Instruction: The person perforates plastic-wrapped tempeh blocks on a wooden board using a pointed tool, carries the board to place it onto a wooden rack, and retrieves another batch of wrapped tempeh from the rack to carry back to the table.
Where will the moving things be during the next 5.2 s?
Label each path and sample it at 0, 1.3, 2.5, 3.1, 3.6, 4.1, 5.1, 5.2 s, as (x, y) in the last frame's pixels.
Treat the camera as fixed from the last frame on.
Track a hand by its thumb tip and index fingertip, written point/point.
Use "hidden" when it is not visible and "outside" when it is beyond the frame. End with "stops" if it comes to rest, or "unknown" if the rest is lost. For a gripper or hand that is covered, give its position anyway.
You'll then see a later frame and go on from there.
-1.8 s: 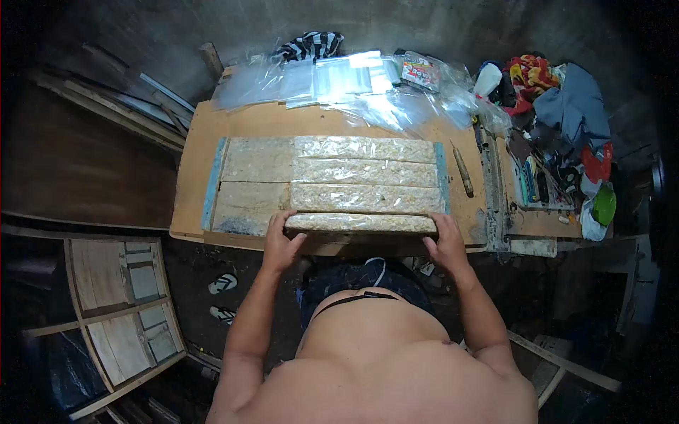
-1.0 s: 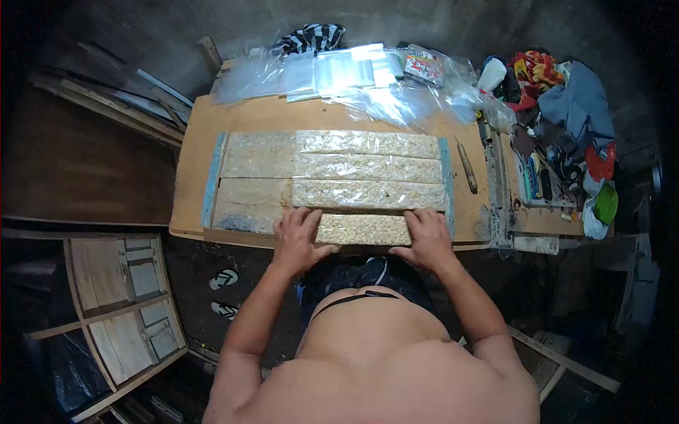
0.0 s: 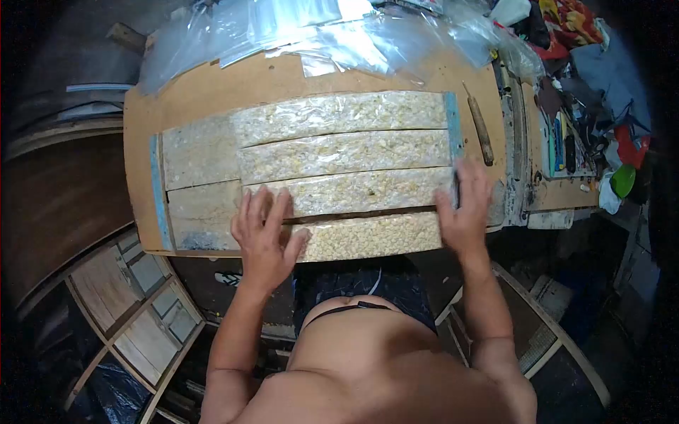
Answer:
wooden-handled awl: (478, 126) (448, 185) (423, 203) (424, 206) (423, 206) (423, 207) (423, 199) (422, 197)
left hand: (302, 234)/(285, 195) (373, 248)/(371, 203) (371, 241)/(367, 193) unknown
right hand: (437, 194)/(455, 161) (461, 192)/(457, 166) (420, 212)/(404, 188) (419, 216)/(403, 193) (414, 217)/(401, 191) (414, 220)/(400, 193) (413, 208)/(401, 186) (412, 207)/(402, 185)

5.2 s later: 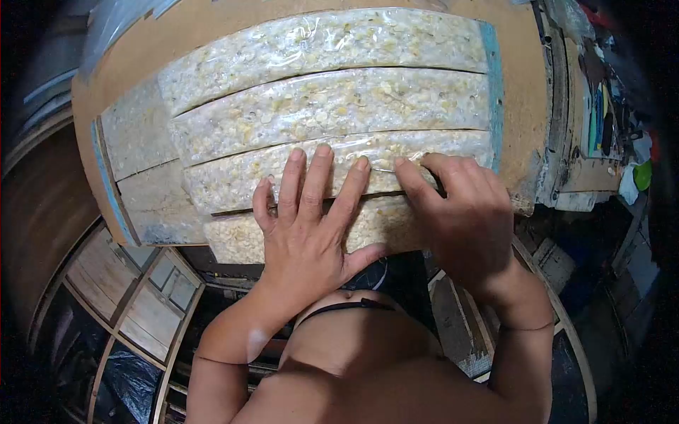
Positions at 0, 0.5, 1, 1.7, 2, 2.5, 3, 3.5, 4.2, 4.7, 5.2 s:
wooden-handled awl: (446, 187) (447, 187) (455, 175) (454, 169) (452, 168) (463, 162) (461, 162) (464, 156) (458, 157) (452, 156) (460, 157)
left hand: (385, 248)/(360, 168) (385, 247)/(360, 168) (386, 246)/(361, 167) (390, 251)/(376, 183) (388, 256)/(374, 186) (379, 260)/(353, 176) (379, 261)/(356, 180) stops
right hand: (427, 199)/(413, 163) (424, 200)/(404, 161) (415, 192)/(403, 163) (420, 183)/(412, 155) (422, 183)/(413, 155) (419, 187)/(413, 161) (414, 187)/(412, 158) (406, 183)/(408, 163) (408, 186)/(402, 163) (421, 183)/(406, 161) (441, 181)/(421, 157)

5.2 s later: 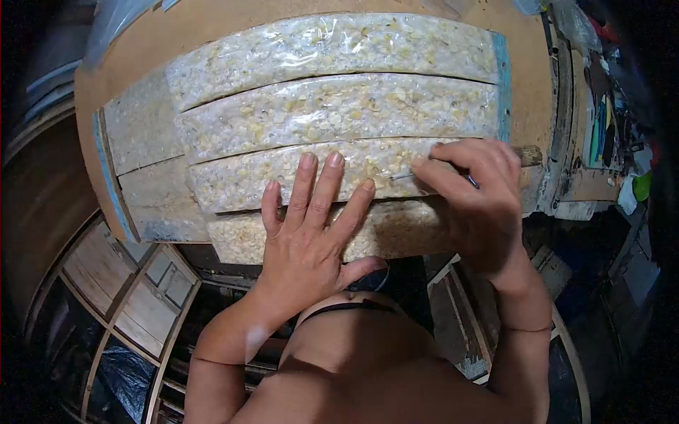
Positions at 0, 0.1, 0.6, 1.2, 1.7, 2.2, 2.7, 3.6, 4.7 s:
plastic-wrapped tempeh block: (348, 170) (348, 170) (348, 170) (336, 171) (324, 165) (329, 187) (330, 197) (289, 203) (254, 203)
wooden-handled awl: (469, 166) (499, 168) (521, 174) (500, 169) (489, 163) (505, 200) (518, 239) hidden (419, 205)
left hand: (380, 264)/(365, 186) (377, 265)/(364, 187) (346, 252)/(329, 184) (204, 208)/(168, 170) (209, 201)/(172, 160) (217, 221)/(182, 180) (250, 230)/(230, 201) (229, 223)/(208, 182) (239, 235)/(201, 196)
right hand: (449, 189)/(432, 165) (483, 180)/(470, 156) (519, 178)/(523, 155) (467, 182)/(484, 162) (447, 183)/(460, 153) (467, 217)/(475, 176) (452, 209)/(452, 178) (400, 229)/(386, 175) (335, 225)/(305, 175)

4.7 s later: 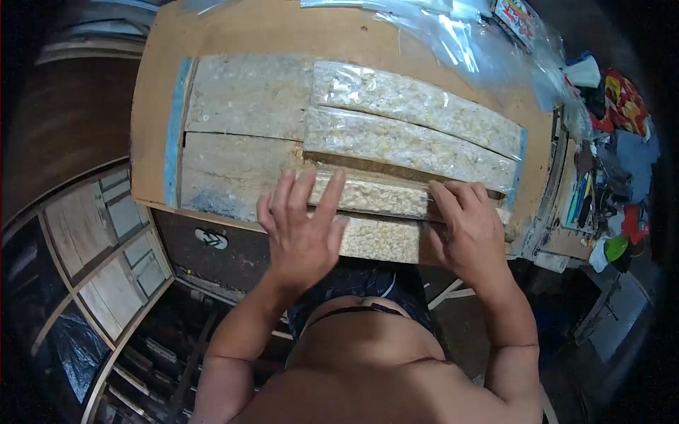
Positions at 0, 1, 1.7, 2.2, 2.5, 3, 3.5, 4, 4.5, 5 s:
plastic-wrapped tempeh block: (382, 197) (412, 200) stops
plastic-wrapped tempeh block: (420, 104) (420, 104) (416, 101) (417, 93) (417, 101) (432, 103) stops
wooden-handled awl: (493, 212) hidden hidden (544, 148) (545, 153) (504, 191) (520, 206) (531, 218) (543, 181) (529, 182)
left hand: (338, 222)/(336, 179) (319, 209)/(313, 177) (355, 109)/(353, 61) (359, 97)/(357, 44) (357, 110)/(357, 62) (407, 138)/(419, 78) (412, 143)/(416, 75) (430, 151)/(436, 88) (354, 105)/(363, 67) (356, 106)/(347, 67)
right hand: (435, 223)/(438, 186) (487, 234)/(503, 218) (490, 149)/(503, 115) (487, 133)/(497, 95) (490, 142)/(505, 113) (448, 159)/(457, 96) (466, 164)/(498, 115) (487, 174)/(515, 129) (509, 153)/(515, 128) (503, 155)/(517, 138)

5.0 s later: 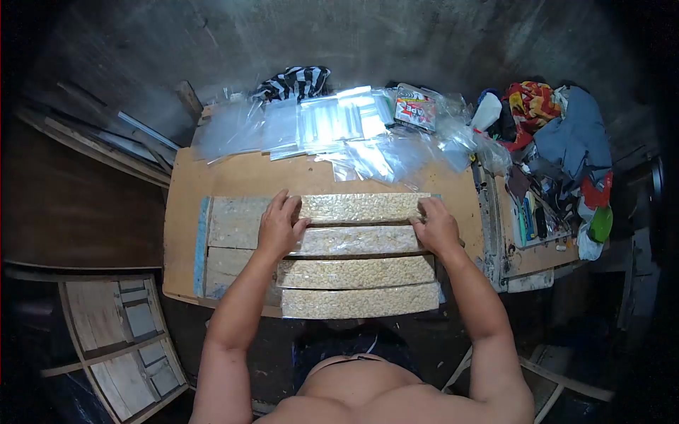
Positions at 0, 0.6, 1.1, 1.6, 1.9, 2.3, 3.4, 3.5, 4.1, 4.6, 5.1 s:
wooden-handled awl: (447, 229) (431, 236) (432, 230) hidden hidden hidden hidden hidden hidden hidden hidden
left hand: (306, 222)/(296, 201) (278, 244)/(265, 223) (282, 248)/(265, 220) (289, 248)/(284, 229) (291, 259)/(285, 239) (295, 254)/(286, 230) (285, 235)/(286, 229) (285, 235)/(286, 228) (289, 250)/(285, 224) (295, 257)/(287, 229) (308, 220)/(302, 191)
right hand: (414, 221)/(421, 204) (411, 242)/(426, 235) (413, 246)/(416, 232) (432, 242)/(432, 224) (429, 253)/(434, 236) (423, 250)/(429, 225) (425, 240)/(426, 235) (425, 240)/(427, 235) (428, 248)/(429, 222) (424, 248)/(427, 222) (410, 213)/(414, 187)

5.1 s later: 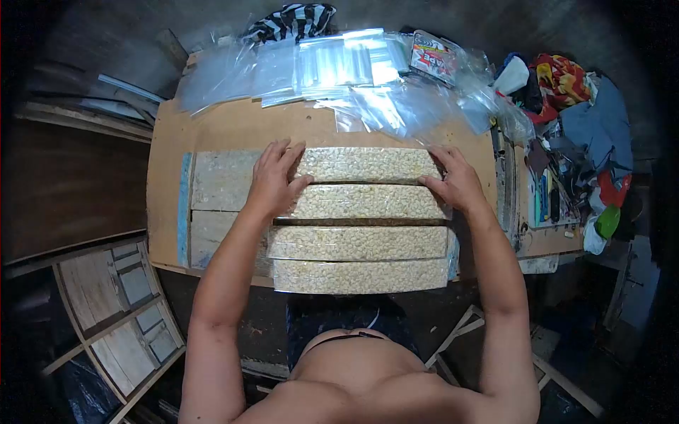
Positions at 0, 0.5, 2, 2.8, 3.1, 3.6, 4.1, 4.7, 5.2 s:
wooden-handled awl: hidden hidden (447, 217) (466, 291) (455, 284) (453, 256) (482, 269) (496, 309) (467, 317)
left hand: (305, 178)/(299, 144) (321, 219)/(318, 186) (291, 217)/(278, 195) (312, 303)/(297, 279) (305, 299)/(289, 275) (286, 248)/(269, 225) (298, 274)/(269, 243) (303, 294)/(279, 266) (302, 295)/(274, 268)
right hand: (427, 177)/(433, 147) (411, 220)/(416, 187) (440, 224)/(450, 205) (455, 290)/(461, 283) (445, 286)/(449, 275) (441, 261)/(447, 239) (471, 274)/(477, 246) (499, 317)/(506, 308) (467, 321)/(477, 314)

